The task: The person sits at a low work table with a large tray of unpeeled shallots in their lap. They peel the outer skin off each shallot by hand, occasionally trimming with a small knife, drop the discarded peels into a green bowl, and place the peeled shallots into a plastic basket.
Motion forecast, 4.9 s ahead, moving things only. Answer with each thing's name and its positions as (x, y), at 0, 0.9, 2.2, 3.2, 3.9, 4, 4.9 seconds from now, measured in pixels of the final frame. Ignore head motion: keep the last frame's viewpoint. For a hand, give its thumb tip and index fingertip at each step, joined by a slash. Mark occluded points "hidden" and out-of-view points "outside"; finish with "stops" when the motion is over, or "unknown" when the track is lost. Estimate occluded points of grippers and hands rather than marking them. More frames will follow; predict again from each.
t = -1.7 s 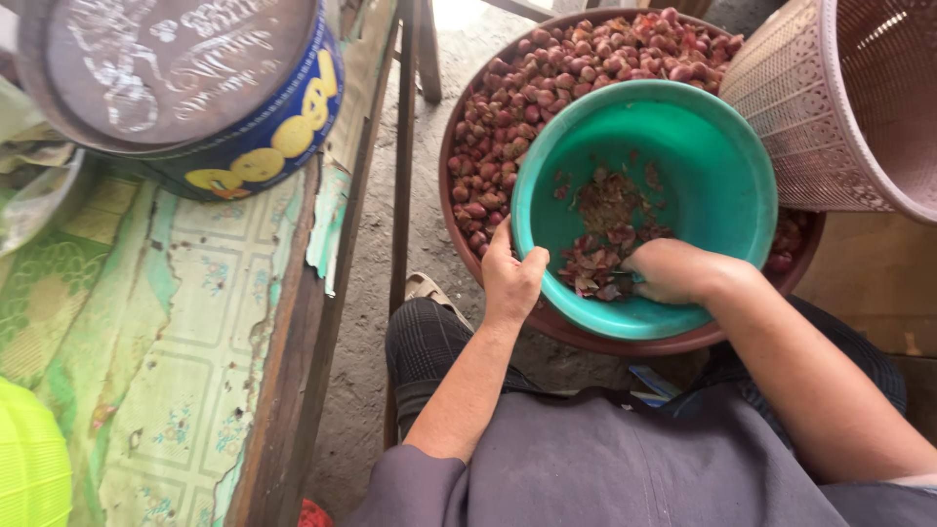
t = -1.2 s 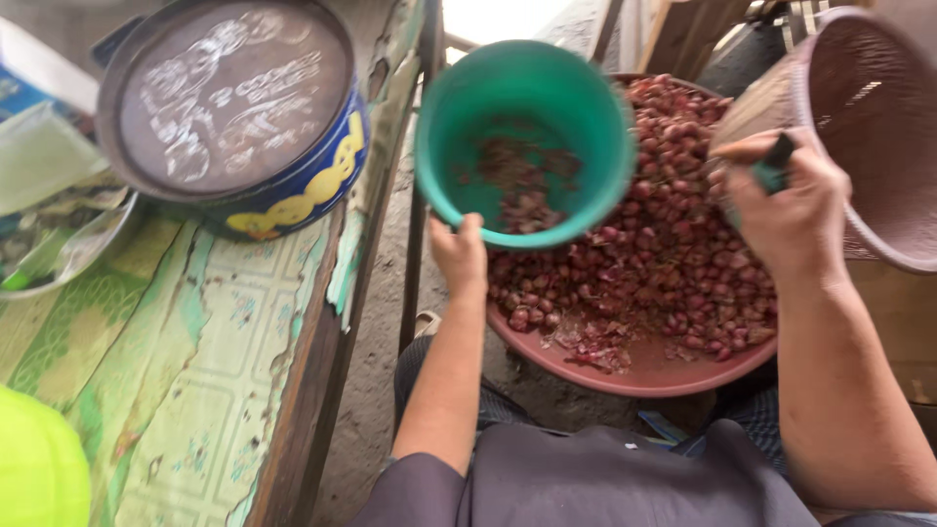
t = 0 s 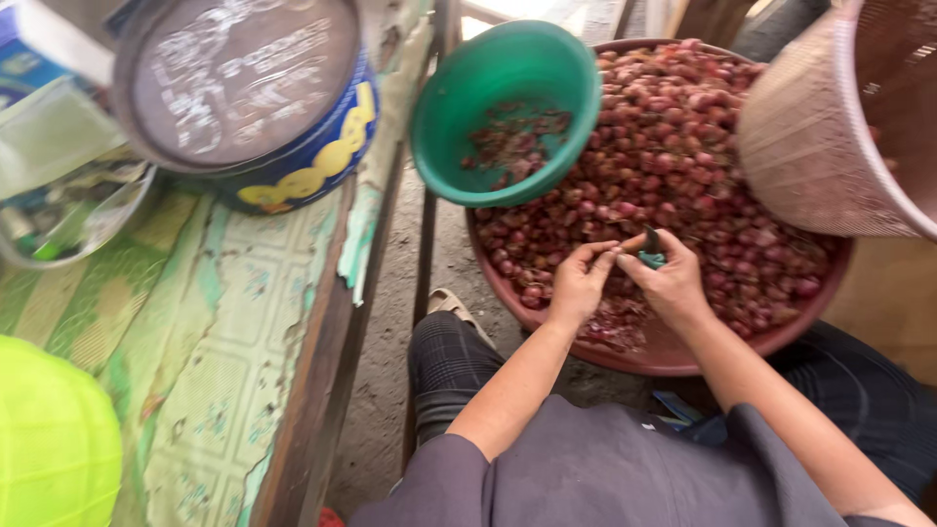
small knife with teal handle: (651, 250) (624, 272) (646, 282) (631, 290) (647, 287) (638, 282) (634, 281)
small red shallot: (618, 252) (610, 263) (616, 269) (597, 275) (619, 274) stops
left hand: (615, 250)/(616, 241) (610, 266)/(606, 259) (616, 279)/(611, 258) (591, 258)/(614, 255) (612, 273)/(606, 272) stops
right hand: (622, 256)/(627, 249) (627, 277)/(621, 259) (640, 277)/(625, 262) (612, 293)/(615, 278) (643, 281)/(627, 262) stops

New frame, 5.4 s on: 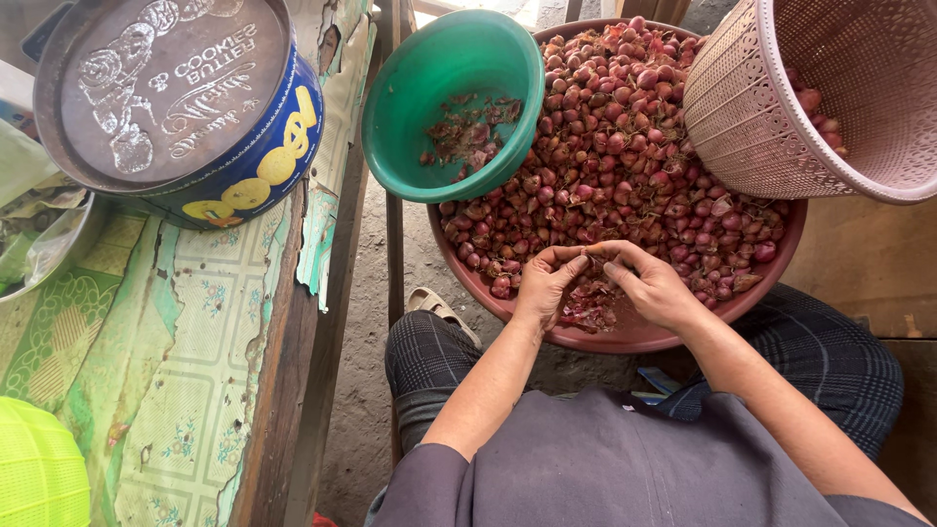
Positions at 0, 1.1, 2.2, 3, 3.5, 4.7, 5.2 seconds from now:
small knife with teal handle: (602, 263) (603, 265) (627, 272) (844, 198) (614, 249) (612, 264) (628, 258)
left hand: (580, 259)/(580, 249) (586, 259)/(584, 255) (601, 265)/(595, 249) (545, 210)/(549, 194) (576, 247)/(578, 236) (593, 260)/(586, 250) (603, 262)/(594, 249)
right hand: (607, 267)/(593, 251) (606, 269)/(596, 247) (619, 258)/(605, 250) (817, 173)/(841, 141) (585, 262)/(588, 241) (606, 263)/(599, 249) (622, 247)/(624, 239)

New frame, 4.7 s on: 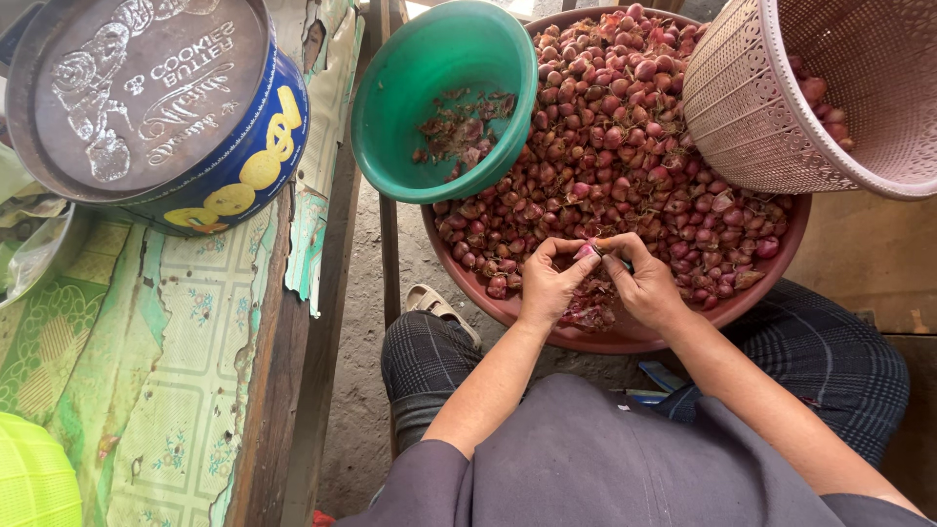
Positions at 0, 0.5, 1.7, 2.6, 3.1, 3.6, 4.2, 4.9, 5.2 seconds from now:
small knife with teal handle: (611, 259) (627, 253) (638, 261) (627, 257) (621, 255) (618, 256) (626, 263) (631, 256) (612, 264)
left hand: (592, 256)/(584, 246) (602, 257)/(593, 245) (592, 261)/(580, 252) (585, 254)/(572, 245) (588, 256)/(576, 241) (583, 257)/(573, 242) (582, 249)/(593, 243) (592, 260)/(599, 251) (574, 250)/(581, 242)
right hand: (604, 259)/(598, 245) (621, 242)/(623, 233) (633, 250)/(625, 224) (616, 261)/(604, 238) (619, 254)/(607, 234) (620, 255)/(606, 237) (622, 252)/(609, 236) (610, 257)/(615, 252) (600, 267)/(606, 256)

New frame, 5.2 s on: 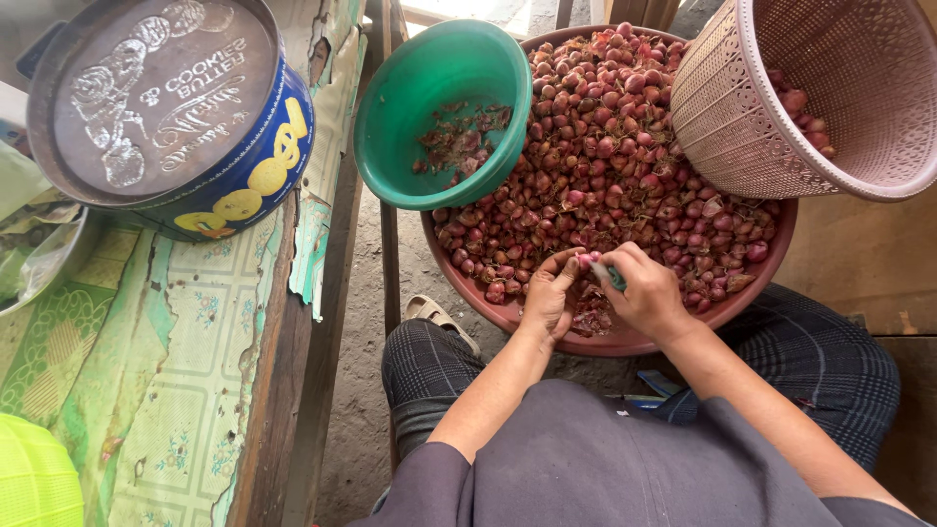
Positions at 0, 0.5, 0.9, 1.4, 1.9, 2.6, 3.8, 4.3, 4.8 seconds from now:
small knife with teal handle: (611, 271) (627, 265) (623, 258) (633, 245) (626, 272) (731, 202) (620, 253) (619, 252) (597, 267)
small red shallot: (589, 259) (596, 263) (593, 271) (597, 277) (601, 269) hidden hidden hidden hidden
left hand: (573, 258)/(579, 250) (581, 257)/(582, 247) (585, 265)/(585, 257) (582, 266)/(588, 261) (590, 264)/(588, 260) (526, 228)/(534, 217) (592, 281)/(590, 261) (580, 267)/(582, 253) (578, 259)/(571, 254)
right hand: (598, 274)/(604, 263) (605, 275)/(611, 208) (603, 263)/(599, 240) (621, 260)/(614, 235) (605, 280)/(602, 251) (707, 184)/(705, 156) (598, 258)/(598, 254) (603, 258)/(596, 242) (597, 271)/(589, 252)

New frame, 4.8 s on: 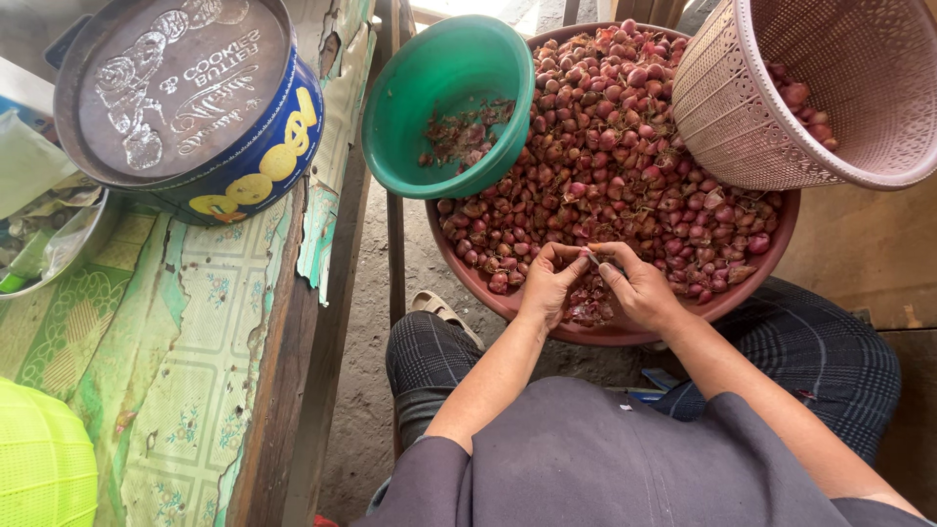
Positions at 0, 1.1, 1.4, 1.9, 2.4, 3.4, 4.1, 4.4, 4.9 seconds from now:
small knife with teal handle: (602, 263) (623, 283) (612, 272) (621, 278) (629, 284) (779, 184) (620, 247) (631, 247) (634, 248)
small red shallot: hidden hidden hidden hidden hidden hidden (590, 240) (606, 247) (615, 239)
left hand: (583, 257)/(577, 252) (587, 263)/(584, 249) (586, 269)/(572, 250) (586, 271)/(580, 253) (589, 273)/(579, 255) (580, 218)/(578, 203) (583, 239)/(584, 235) (602, 245)/(611, 235) (618, 245)/(614, 229)
right hand: (602, 268)/(594, 249) (615, 267)/(604, 248) (610, 265)/(597, 254) (617, 263)/(605, 248) (615, 266)/(608, 243) (730, 159)/(748, 151) (601, 249)/(606, 240) (616, 246)/(617, 242) (633, 253)/(623, 233)

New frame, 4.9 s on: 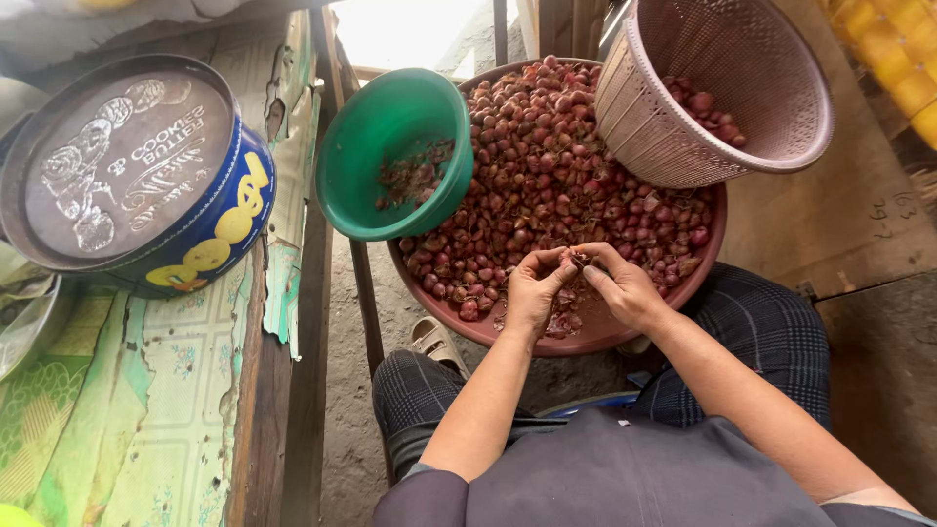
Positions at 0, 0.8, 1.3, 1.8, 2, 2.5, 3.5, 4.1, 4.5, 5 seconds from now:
small knife with teal handle: (587, 265) (599, 282) (744, 100) (522, 260) (521, 255) (535, 258) (539, 225) (589, 253) (570, 256) (561, 252)
small red shallot: (568, 259) (566, 269) (708, 79) hidden hidden hidden hidden hidden hidden hidden
left hand: (572, 264)/(566, 250) (575, 275)/(564, 259) (577, 258)/(567, 237) (545, 260)/(536, 255) (542, 255)/(530, 254) (558, 259)/(551, 258) (561, 241)/(544, 227) (485, 276)/(488, 268) (556, 269)/(544, 253) (540, 247)/(533, 243)
right hand: (587, 270)/(575, 253) (591, 263)/(580, 251) (703, 125)/(696, 134) (743, 255)/(754, 251) (666, 277)/(663, 259) (615, 274)/(619, 265) (616, 167)/(624, 137) (580, 259)/(569, 257) (552, 258)/(551, 257) (568, 254)/(557, 234)

